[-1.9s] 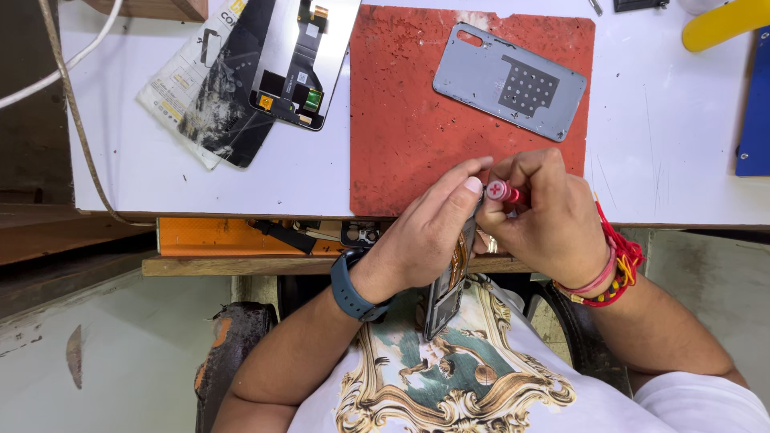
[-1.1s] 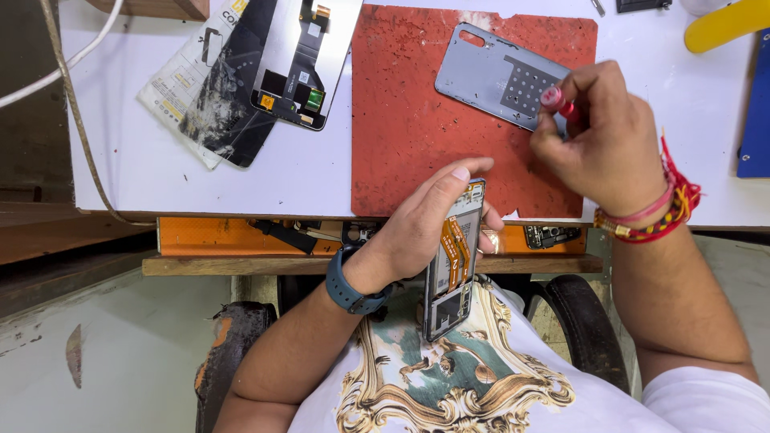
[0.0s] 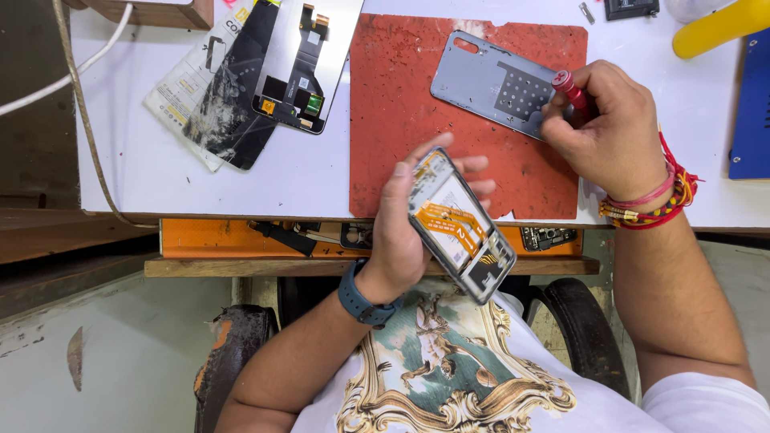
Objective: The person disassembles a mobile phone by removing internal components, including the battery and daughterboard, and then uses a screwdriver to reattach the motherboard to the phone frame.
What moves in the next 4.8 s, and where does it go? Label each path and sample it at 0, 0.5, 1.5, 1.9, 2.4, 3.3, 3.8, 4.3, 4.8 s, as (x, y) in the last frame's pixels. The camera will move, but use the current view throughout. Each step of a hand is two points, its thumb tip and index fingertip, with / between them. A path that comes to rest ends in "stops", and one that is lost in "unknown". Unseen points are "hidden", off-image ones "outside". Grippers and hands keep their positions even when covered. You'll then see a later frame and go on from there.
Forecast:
opened smartphone: (462, 226) (430, 187) (469, 186) (483, 180) (455, 184) (485, 184) (550, 232) (530, 194) (542, 204)
red screwdriver: (575, 95) (545, 160) (535, 198) (576, 213) (634, 159) (656, 143) stops
orange flex cable marked 2: (454, 230) (428, 196) (465, 195) (459, 190) (453, 184) (481, 192) hidden hidden hidden
orange flex cable marked 1: (461, 218) (427, 179) (467, 180) (456, 176) (443, 172) (469, 177) hidden hidden hidden
left hand: (398, 166)/(450, 138) (347, 179)/(366, 124) (430, 195)/(419, 159) (434, 201)/(425, 179) (410, 181)/(412, 154) (439, 212)/(417, 126) (490, 260)/(485, 181) (480, 240)/(491, 213) (485, 257)/(503, 232)
right hand: (550, 109)/(565, 102) (513, 175)/(531, 151) (510, 214)/(531, 154) (545, 198)/(584, 151) (618, 159)/(633, 145) (551, 193)/(551, 178) (558, 249)/(558, 210) (513, 226)/(565, 209) (513, 256)/(590, 273)

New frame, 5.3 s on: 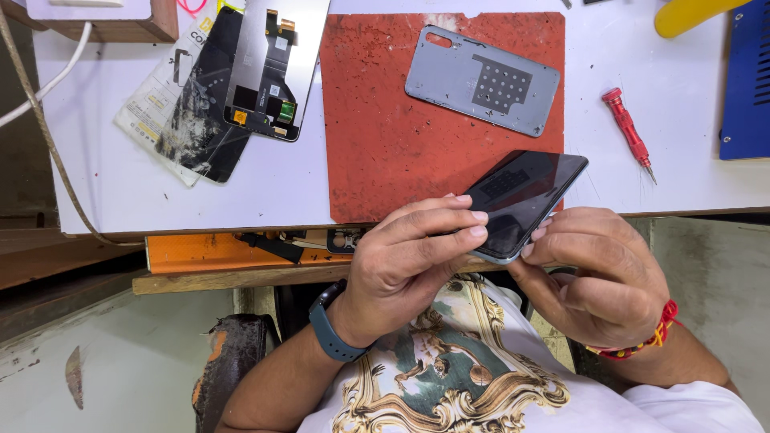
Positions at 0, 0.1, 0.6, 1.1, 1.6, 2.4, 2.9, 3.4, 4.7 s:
opened smartphone: (520, 202) (519, 202) (520, 203) (510, 193) (508, 193) (502, 220) (481, 291) (518, 273) (441, 290)
left hand: (470, 263)/(484, 238) (474, 261)/(486, 237) (472, 261)/(488, 236) (455, 238)/(460, 212) (446, 234)/(451, 210) (346, 247)/(424, 258) (476, 268)/(520, 261) (501, 299)/(505, 244) (402, 238)/(477, 214)
right hand: (502, 257)/(577, 279) (500, 254)/(575, 280) (512, 265)/(571, 278) (536, 187)/(599, 194) (545, 181)/(608, 194) (559, 192)/(585, 157) (516, 280)/(546, 241) (535, 286)/(585, 264) (475, 275)/(494, 256)

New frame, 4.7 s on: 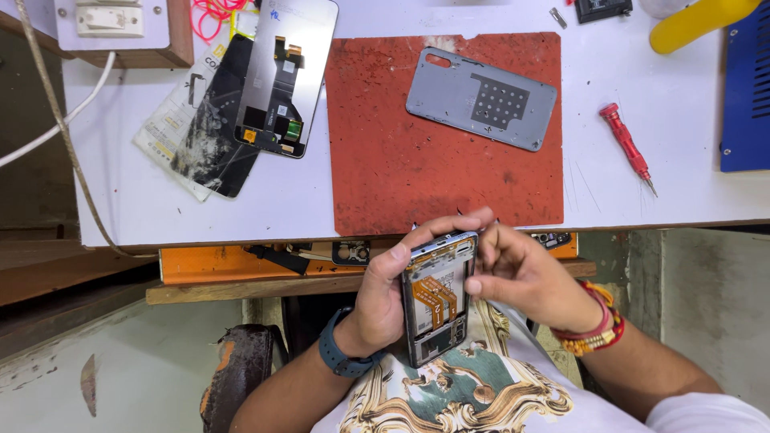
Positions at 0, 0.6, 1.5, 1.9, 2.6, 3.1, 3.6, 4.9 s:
opened smartphone: (438, 298) (437, 310) (449, 200) (466, 188) (454, 197) stops
phone midframe: (438, 298) (437, 310) (449, 200) (468, 184) (534, 100) stops
orange flex cable marked 2: (433, 303) (429, 318) (439, 207) (458, 194) (452, 202) stops
orange flex cable marked 1: (446, 296) (444, 310) (443, 191) (459, 177) (450, 186) stops
left hand: (399, 246)/(472, 225) (390, 260)/(474, 243) (346, 199)/(363, 144) (384, 213)/(353, 156) (383, 221)/(339, 159) (392, 226)/(376, 168) (403, 246)/(383, 176) (404, 185)/(403, 176)
right hand: (474, 284)/(492, 266) (479, 319)/(478, 309) (490, 261)/(515, 173) (520, 234)/(523, 140) (549, 176)/(601, 95) (553, 231)/(555, 173) (519, 267)/(502, 209) (531, 254)/(503, 209)

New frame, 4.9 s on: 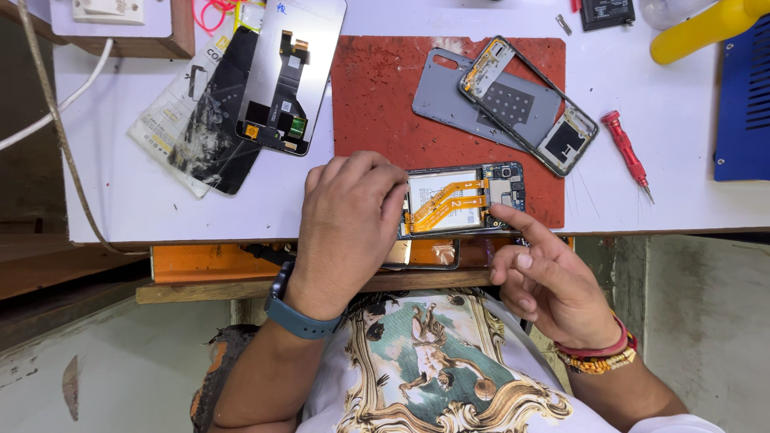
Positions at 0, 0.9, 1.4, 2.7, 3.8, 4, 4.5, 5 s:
left hand: (404, 188)/(403, 179) (363, 200)/(385, 178) (385, 221)/(394, 203) (388, 221)/(398, 202) (388, 217)/(398, 201) (390, 216)/(398, 201) stops
right hand: (526, 259)/(497, 213) (499, 269)/(491, 223) (504, 258)/(501, 202) (514, 244)/(489, 193) (520, 254)/(488, 193) (533, 249)/(485, 191) (546, 235)/(495, 198) (487, 287)/(491, 207)

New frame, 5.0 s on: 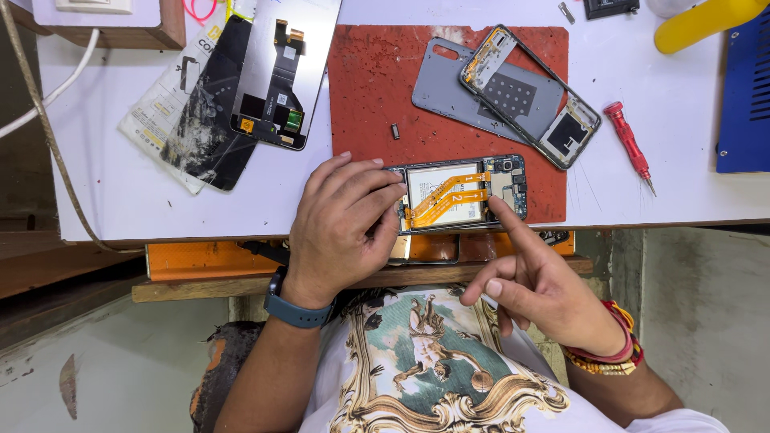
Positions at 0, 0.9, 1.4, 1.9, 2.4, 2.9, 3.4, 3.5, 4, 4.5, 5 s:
left hand: (395, 204)/(402, 191) (387, 208)/(399, 192) (386, 208)/(399, 194) (370, 208)/(397, 182) (377, 213)/(393, 199) (384, 208)/(392, 197) stops
right hand: (491, 280)/(494, 199) (527, 250)/(494, 204) (510, 244)/(514, 185) (480, 235)/(495, 180) (437, 233)/(436, 196) (405, 234)/(393, 211) (410, 237)/(391, 214) (408, 236)/(395, 218) (400, 241)/(391, 222) (395, 244)/(389, 217) (398, 243)/(388, 214)

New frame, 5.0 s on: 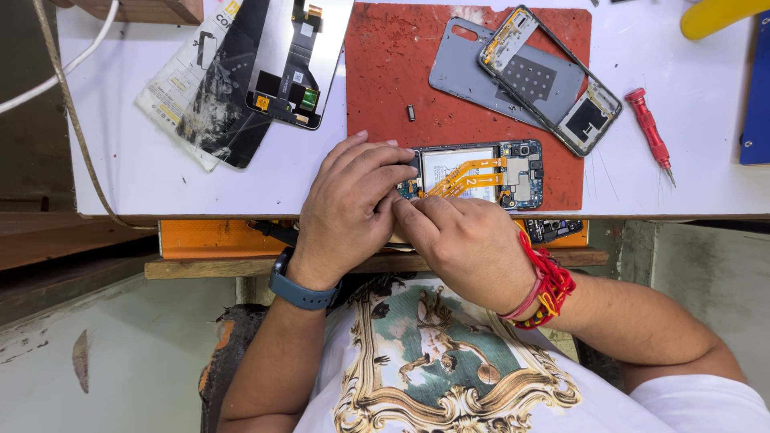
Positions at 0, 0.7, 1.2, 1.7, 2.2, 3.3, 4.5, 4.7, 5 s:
orange flex cable marked 2: (464, 183) (464, 183) (464, 183) (466, 182) (472, 183) (485, 132) stops
orange flex cable marked 1: (464, 167) (464, 167) (464, 167) (464, 167) (464, 167) hidden (476, 162) (443, 183) (466, 160)
right hand: (411, 229)/(402, 199) (415, 231)/(403, 199) (415, 233)/(402, 204) (421, 229)/(410, 206) (425, 217)/(417, 193) (437, 202)/(422, 172) (425, 214)/(409, 192) (455, 181)/(446, 166) (503, 126)/(503, 116)

